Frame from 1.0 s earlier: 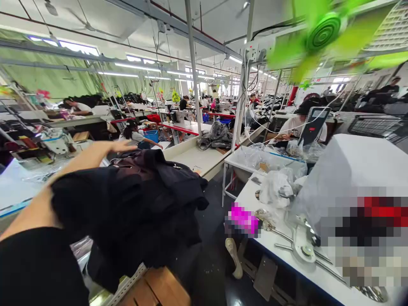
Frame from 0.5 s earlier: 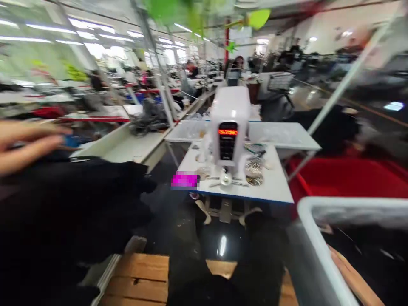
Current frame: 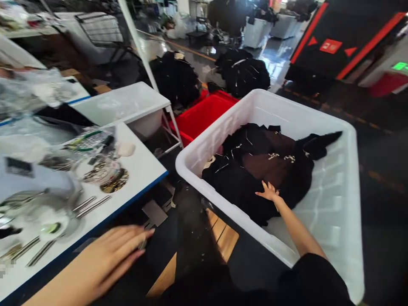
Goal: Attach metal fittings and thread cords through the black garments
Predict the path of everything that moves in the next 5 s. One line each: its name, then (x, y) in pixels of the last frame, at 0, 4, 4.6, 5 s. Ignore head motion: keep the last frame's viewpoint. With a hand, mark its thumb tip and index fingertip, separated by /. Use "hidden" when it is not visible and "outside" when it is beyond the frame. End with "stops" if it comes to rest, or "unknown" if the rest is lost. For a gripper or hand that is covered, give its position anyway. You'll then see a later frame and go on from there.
black zippered garment: (239, 187) outside outside outside
right hand: (255, 190)/(262, 182) (80, 213)/(68, 213) (106, 196)/(99, 196) (105, 195)/(100, 196)

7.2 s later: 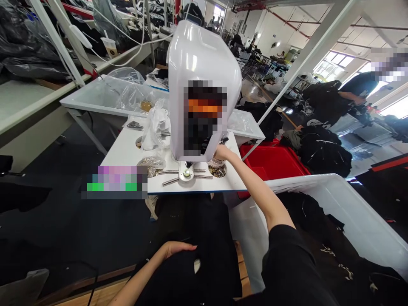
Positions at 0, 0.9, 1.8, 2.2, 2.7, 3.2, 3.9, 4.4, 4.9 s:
black zippered garment: (185, 274) (189, 284) stops
small silver snap fitting: hidden (211, 211) (210, 215) (208, 214) (209, 216) (208, 216) (189, 174) (186, 172) (186, 172)
left hand: (195, 248)/(196, 256) (210, 213)/(211, 209) (209, 218)/(208, 215) (210, 221)/(205, 208) (210, 224)/(204, 208) (210, 222)/(205, 204) (212, 231)/(212, 228) (208, 225)/(210, 225) (208, 225)/(210, 225)

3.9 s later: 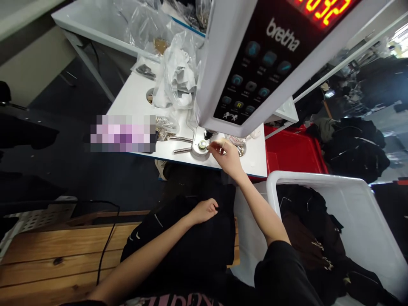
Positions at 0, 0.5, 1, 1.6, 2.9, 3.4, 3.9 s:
black zippered garment: (188, 244) (188, 244) (188, 244) (188, 244) (190, 235) (192, 250) (185, 251)
left hand: (218, 208)/(219, 205) (214, 202)/(216, 202) (215, 201)/(216, 201) (214, 200)/(216, 201) (187, 190)/(187, 186) (188, 253)/(199, 252) (182, 248)/(181, 225)
right hand: (210, 148)/(210, 149) (205, 143)/(210, 148) (203, 144)/(209, 149) (206, 142)/(209, 148) (223, 250)/(216, 258) (230, 217)/(220, 213) (207, 241)/(200, 241)

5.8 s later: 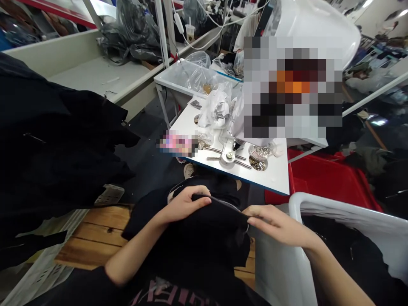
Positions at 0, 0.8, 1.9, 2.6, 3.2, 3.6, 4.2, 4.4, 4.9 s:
black zippered garment: (201, 229) (238, 230) (258, 229) (232, 229) (224, 219) (217, 216) (227, 229) (223, 225) (229, 226)
left hand: (211, 197)/(209, 201) (266, 201)/(263, 202) (287, 266)/(283, 267) (243, 215)/(244, 216) (243, 219)/(246, 218) (251, 233)/(255, 231) (269, 230)/(273, 227) (267, 219)/(268, 218) (261, 212)/(265, 216)
right hand: (247, 222)/(244, 229) (290, 224)/(281, 219) (298, 233)/(286, 235) (284, 226)/(277, 221) (282, 225)/(278, 224) (267, 235)/(259, 235) (284, 250)/(279, 258) (272, 237)/(269, 236) (271, 221)/(271, 223)

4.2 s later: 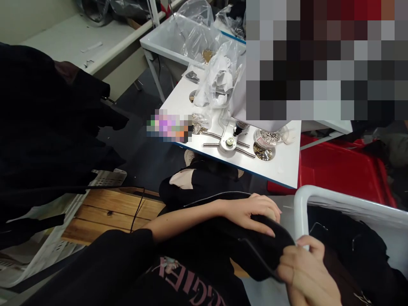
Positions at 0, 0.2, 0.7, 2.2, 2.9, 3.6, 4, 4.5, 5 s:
black zippered garment: (220, 231) (217, 224) (223, 227) (225, 216) (216, 212) (213, 213) stops
small white chalk piece: hidden hidden (287, 173) (287, 173) (286, 176) (285, 173) (284, 172) (283, 170) (258, 185)
left hand: (270, 236)/(276, 232) (269, 220)/(270, 218) (262, 213)/(267, 216) (245, 204)/(249, 202) (231, 191)/(231, 192) stops
right hand: (289, 267)/(281, 279) (274, 244)/(270, 242) (274, 224)/(274, 226) (267, 211)/(262, 218) (281, 173)/(283, 169) (281, 173)/(285, 167) (279, 172)/(283, 168) (281, 173)/(284, 167) (260, 188)/(257, 185)

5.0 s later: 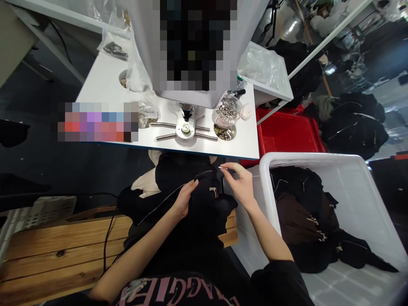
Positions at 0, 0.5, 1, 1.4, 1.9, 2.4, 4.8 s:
black zippered garment: (186, 210) (185, 211) (185, 211) (185, 211) (186, 211) (185, 211) (169, 232)
small white chalk piece: (221, 167) (214, 175) (214, 176) (214, 176) (216, 173) (214, 174) hidden
left hand: (200, 181)/(202, 181) (200, 182)/(201, 182) (200, 182)/(201, 182) (200, 182)/(201, 182) (201, 182)/(204, 181) (201, 182)/(203, 181) (176, 184)/(184, 172)
right hand: (225, 169)/(222, 167) (219, 180)/(213, 176) (219, 180)/(214, 177) (219, 180)/(214, 177) (221, 178)/(216, 175) (220, 178)/(214, 175) (190, 219)/(184, 210)

